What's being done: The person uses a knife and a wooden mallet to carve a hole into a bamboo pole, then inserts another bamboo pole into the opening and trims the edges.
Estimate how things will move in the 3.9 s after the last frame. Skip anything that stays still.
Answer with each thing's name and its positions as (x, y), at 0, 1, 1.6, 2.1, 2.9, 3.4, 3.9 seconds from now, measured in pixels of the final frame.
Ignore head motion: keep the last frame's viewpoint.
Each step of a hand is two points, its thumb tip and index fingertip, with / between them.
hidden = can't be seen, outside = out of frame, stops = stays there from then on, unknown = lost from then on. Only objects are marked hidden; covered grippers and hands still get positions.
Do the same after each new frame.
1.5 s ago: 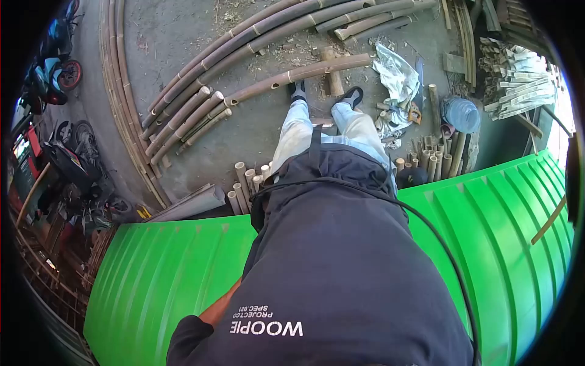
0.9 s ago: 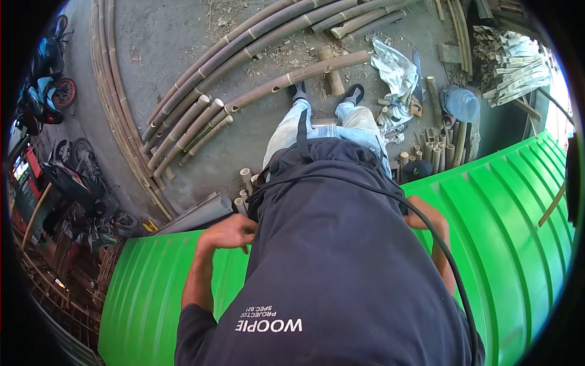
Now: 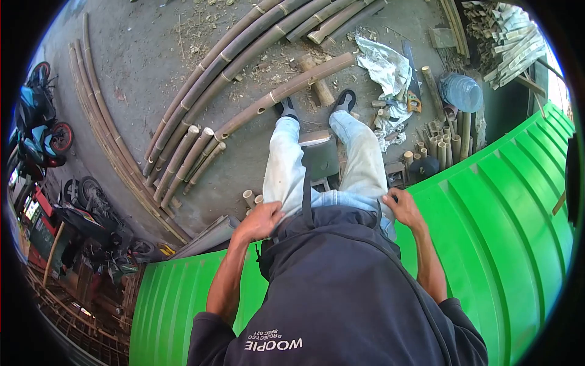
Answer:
curved knife with wooden handle: hidden hidden (396, 136) (396, 136) (398, 138) (423, 79) (439, 50)
bamboo pole with carved holes: (267, 102) (291, 85) (300, 73) (297, 76) (336, 77) (360, 62) (360, 62)
small blue lighter: hidden (388, 113) (391, 126) (380, 131) (367, 137) hidden hidden
left hand: (284, 214)/(274, 215) (306, 93)/(301, 75) (303, 90)/(300, 75) (298, 90)/(297, 73) (331, 85)/(334, 75) (386, 63)/(388, 47) unknown
right hand: (383, 198)/(388, 201) (386, 108)/(389, 101) (392, 124)/(393, 120) (379, 138)/(383, 138) (394, 137)/(400, 140) (417, 82)/(426, 81) (434, 51)/(440, 50)

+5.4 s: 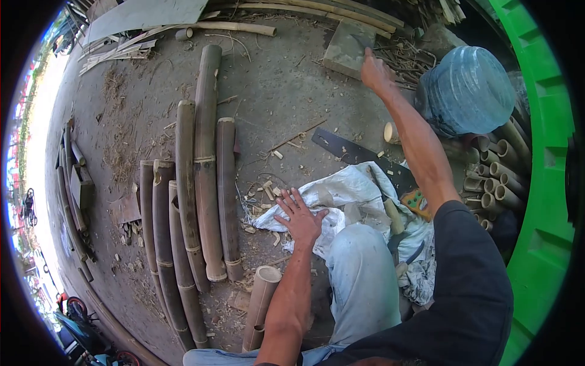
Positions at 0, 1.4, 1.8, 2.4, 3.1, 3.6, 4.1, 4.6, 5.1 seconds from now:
curved knife with wooden handle: (366, 51) (370, 61) (358, 60) (358, 63) (367, 66) (364, 77) (362, 58) (366, 61) (365, 65)
right hand: (369, 73)/(369, 55) (372, 75)/(373, 58) (364, 75)/(362, 59) (363, 78)/(361, 65) (367, 80)/(365, 63) (367, 77)/(362, 82) (363, 71)/(364, 59) stops

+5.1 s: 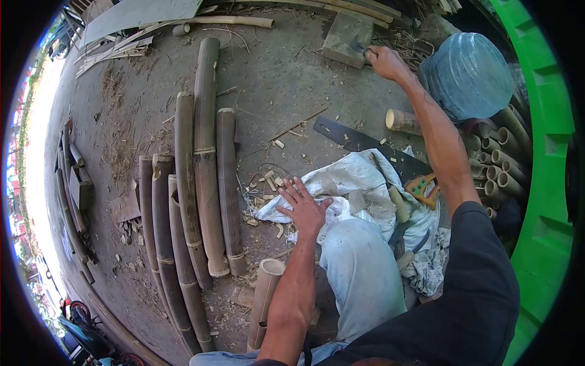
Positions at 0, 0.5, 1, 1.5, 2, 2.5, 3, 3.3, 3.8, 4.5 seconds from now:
curved knife with wooden handle: (365, 52) (358, 54) (353, 53) (365, 47) (364, 49) (357, 55) (352, 60) (354, 62) (373, 65) (370, 43)
right hand: (363, 53)/(364, 48) (364, 55)/(365, 52) (360, 52)/(360, 46) (364, 58)/(366, 47) (364, 55)/(367, 50) (358, 56)/(359, 53) (359, 62)/(360, 56) (357, 71)/(362, 59) (374, 73)/(377, 64) (372, 58)/(373, 44)

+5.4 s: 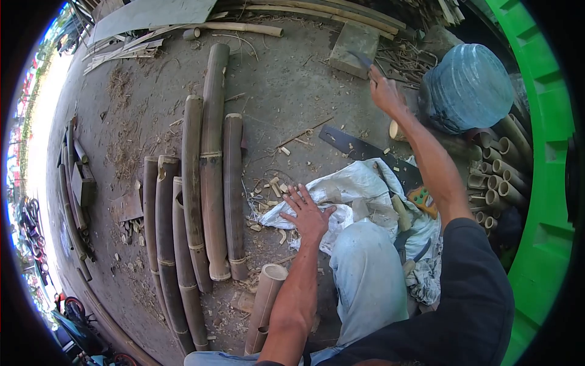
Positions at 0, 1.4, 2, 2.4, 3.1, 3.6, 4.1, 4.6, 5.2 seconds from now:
curved knife with wooden handle: (368, 66) (373, 58) (383, 69) (387, 79) (364, 74) (436, 181) (443, 255) hidden hidden
bamboo pole with carved holes: (262, 307) (262, 307) (262, 307) (262, 307) (262, 307) (262, 307) (262, 307) (262, 307) (254, 355)
right hand: (373, 77)/(375, 65) (374, 72)/(375, 60) (387, 79)/(389, 69) (393, 89)/(391, 73) (385, 84)/(371, 69) (441, 200)/(445, 177) (439, 268)/(449, 255) (407, 289)/(417, 272) (392, 280)/(392, 259)

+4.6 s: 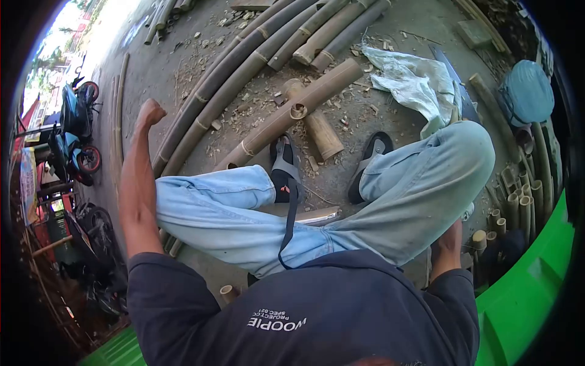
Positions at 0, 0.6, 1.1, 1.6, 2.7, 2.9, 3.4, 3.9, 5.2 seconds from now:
curved knife with wooden handle: hidden hidden hidden (518, 89) (302, 128) (301, 126) (301, 104) (305, 127) (299, 123)
bamboo pole with carved holes: (256, 142) (259, 142) (272, 137) (274, 137) (282, 144) (284, 145) (286, 142) (281, 141) (276, 143)
left hand: (164, 108)/(160, 109) (204, 167)/(200, 159) (221, 168)/(216, 160) (230, 171)/(225, 162) (286, 114)/(276, 101) (301, 115)/(286, 107) (297, 107)/(287, 109) (301, 110)/(285, 109) (295, 120)/(282, 109)
right hand: (446, 145)/(458, 137) (444, 113)/(447, 108) (462, 147)/(459, 140) (495, 93)/(516, 79) (294, 144)/(303, 123) (301, 137)/(304, 109) (322, 117)/(302, 99) (298, 137)/(304, 115) (302, 139)/(296, 114)

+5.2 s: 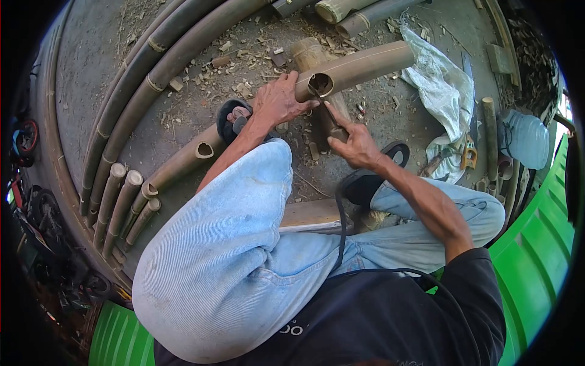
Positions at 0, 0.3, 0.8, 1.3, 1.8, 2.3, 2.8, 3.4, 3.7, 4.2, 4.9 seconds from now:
curved knife with wooden handle: (329, 117) (317, 120) (314, 122) (338, 112) (336, 112) (362, 100) (355, 101) (376, 62) (316, 61) (317, 66) (400, 59)
bamboo pole with carved holes: (258, 110) (256, 109) (256, 109) (255, 115) (205, 161) (252, 137) (259, 149) (247, 160) stops
left hand: (316, 105)/(295, 81) (312, 104)/(294, 81) (310, 105)/(294, 81) (310, 110)/(294, 74) (211, 139)/(195, 121) (212, 161)/(195, 144) (205, 166)/(190, 145) (207, 57)/(193, 49) (286, 10)/(279, 21) (307, 21)/(298, 20) (405, 66)/(397, 47)
right hand: (332, 141)/(326, 102) (312, 118)/(312, 103) (303, 134)/(318, 100) (335, 134)/(351, 95) (343, 132)/(345, 111) (362, 115)/(373, 96) (349, 106)/(366, 87) (377, 26)/(375, 27) (286, 59)/(289, 51) (286, 49)/(292, 37) (363, 59)/(382, 52)

